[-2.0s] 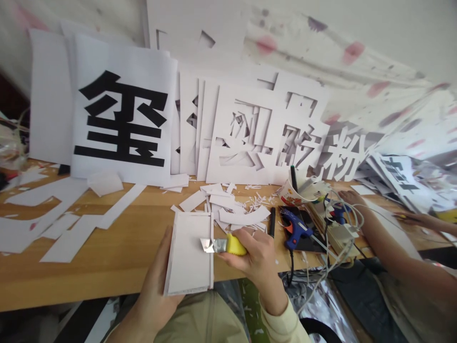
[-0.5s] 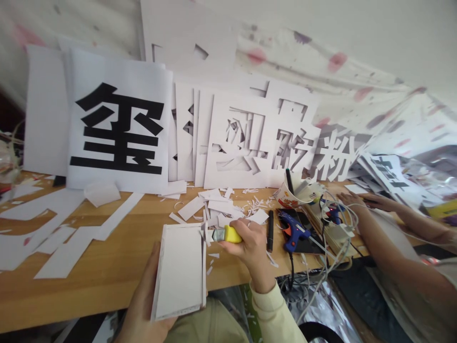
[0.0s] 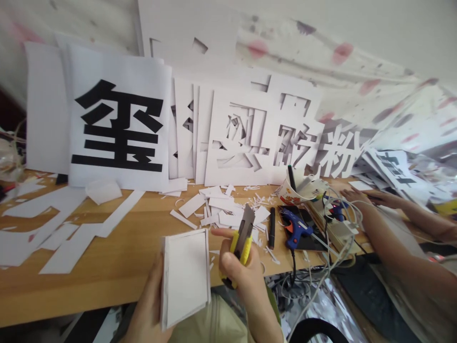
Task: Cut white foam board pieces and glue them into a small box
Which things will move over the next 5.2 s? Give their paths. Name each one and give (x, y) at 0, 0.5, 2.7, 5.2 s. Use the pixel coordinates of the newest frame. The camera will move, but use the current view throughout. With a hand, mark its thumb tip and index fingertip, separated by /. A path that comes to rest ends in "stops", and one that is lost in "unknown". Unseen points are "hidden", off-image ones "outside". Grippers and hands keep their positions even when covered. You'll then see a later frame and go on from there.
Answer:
small white foam board box: (186, 276) (188, 263) hidden (167, 233)
yellow utility knife: (241, 246) (240, 256) hidden (212, 233)
left hand: (163, 250)/(179, 236) (193, 289)/(187, 240) (189, 246)/(172, 218) (128, 249)/(133, 232)
right hand: (220, 253)/(209, 235) (210, 316)/(206, 236) unknown

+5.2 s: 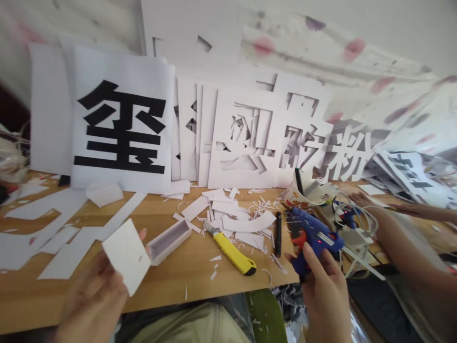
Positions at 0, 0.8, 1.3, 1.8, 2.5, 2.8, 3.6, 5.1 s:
blue hot glue gun: (314, 238) (254, 275) hidden hidden (239, 294) (239, 296) (240, 310) (238, 328)
small rectangular white foam panel: (126, 256) (178, 254) (183, 264) (190, 277) (191, 277) (191, 276) (187, 275) (182, 280)
left hand: (126, 259)/(132, 238) (172, 261)/(168, 255) (176, 271)/(173, 269) (186, 277)/(180, 280) (187, 278)/(183, 282) (182, 278)/(181, 282) (176, 278)/(177, 280) (172, 282)/(172, 286)
right hand: (302, 243)/(307, 241) (245, 288)/(235, 281) unknown

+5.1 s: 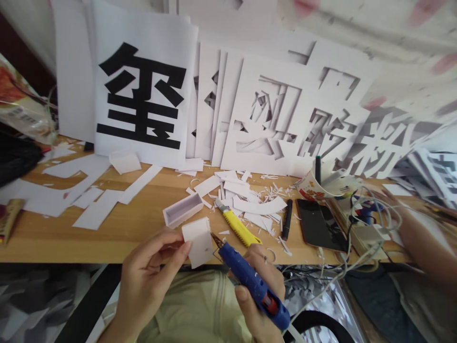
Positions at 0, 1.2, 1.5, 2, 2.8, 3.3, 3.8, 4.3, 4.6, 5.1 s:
blue hot glue gun: (253, 284) (251, 294) (251, 300) (256, 310) (256, 298) (256, 289) (250, 300) (241, 297) (241, 296) (265, 272)
small rectangular white foam panel: (198, 242) (190, 241) (185, 240) (176, 238) (178, 228) (183, 226) (182, 228) (179, 225) (180, 222) (195, 230)
left hand: (189, 242)/(189, 245) (180, 242)/(177, 241) (176, 242)/(172, 240) (166, 238)/(160, 237) (171, 228)/(162, 229) (184, 229)/(169, 230) (178, 226)/(167, 231) (173, 223)/(167, 226) (174, 221)/(168, 226) (187, 229)/(187, 228)
right hand: (241, 286)/(236, 283) (237, 296)/(240, 292) (238, 302)/(241, 295) (240, 313)/(243, 302) (246, 322)/(238, 294) (247, 308)/(242, 289) (242, 320)/(242, 297) (232, 329)/(235, 293) (229, 318)/(233, 292) (248, 280)/(244, 264)

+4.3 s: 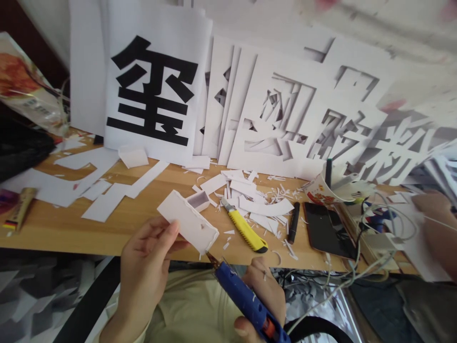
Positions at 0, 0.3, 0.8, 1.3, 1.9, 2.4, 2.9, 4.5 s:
blue hot glue gun: (248, 300) (248, 298) (273, 276) (264, 291) (265, 292) (268, 288) (270, 287) (288, 258)
small rectangular white foam panel: (188, 222) (188, 220) (203, 228) (220, 238) (222, 238) (220, 237) (217, 237) (211, 227)
left hand: (182, 220)/(174, 223) (183, 218)/(176, 223) (195, 227)/(195, 226) (203, 241)/(215, 237) (204, 242)/(215, 239) (201, 241)/(212, 238) (199, 241)/(210, 236) (205, 226)/(201, 228)
right hand: (241, 333)/(241, 295) (237, 321)/(238, 294) (256, 283)/(251, 265) (251, 298)/(251, 289) (253, 294)/(251, 290) (255, 291)/(253, 287) (258, 287)/(257, 288) (311, 267)/(273, 262)

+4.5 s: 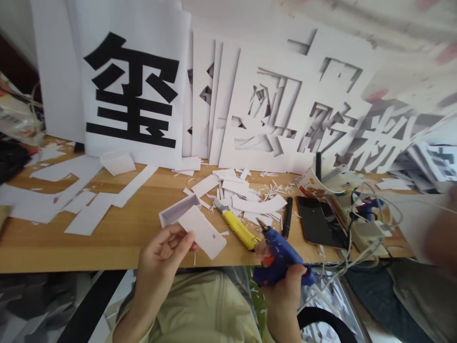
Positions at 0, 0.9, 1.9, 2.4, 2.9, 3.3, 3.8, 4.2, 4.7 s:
small white foam board box: (178, 211) (178, 211) (178, 211) (178, 211) (178, 211) (178, 211) (178, 211) (185, 214) (245, 229)
blue hot glue gun: (281, 257) (295, 260) hidden hidden (327, 268) (323, 258) (324, 236) (310, 231) (309, 230)
small rectangular white foam panel: (202, 232) (159, 207) (191, 200) (193, 201) (194, 202) (182, 210) (182, 210) (183, 209) (247, 224)
left hand: (195, 232)/(192, 234) (151, 205)/(142, 199) (193, 209)/(189, 203) (195, 213)/(193, 205) (195, 217)/(193, 209) (156, 231)/(129, 186) (166, 228)/(150, 200) (178, 225)/(161, 196) (221, 241)/(206, 198)
right hand: (303, 265)/(267, 262) (282, 254)/(274, 263) unknown

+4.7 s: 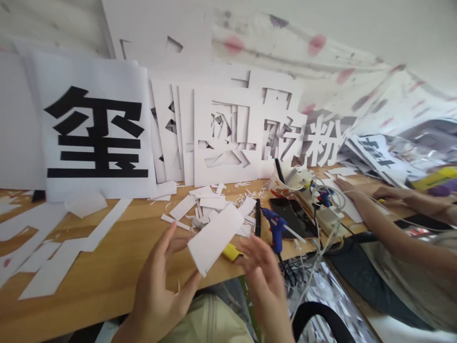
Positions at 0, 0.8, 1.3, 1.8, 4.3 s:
small white foam board box: (216, 242) (221, 255) (211, 268) (213, 280) (209, 269)
small rectangular white foam panel: (215, 237) (217, 249) (203, 266) (203, 280) (197, 275)
left hand: (195, 260)/(172, 221) (209, 281)/(211, 264) (177, 278)/(194, 242) (189, 283)/(206, 253) (194, 266)/(214, 259)
right hand: (257, 270)/(252, 247) (235, 251)/(209, 246) (223, 258)/(207, 249) (222, 265)/(209, 253) (203, 252)/(192, 279)

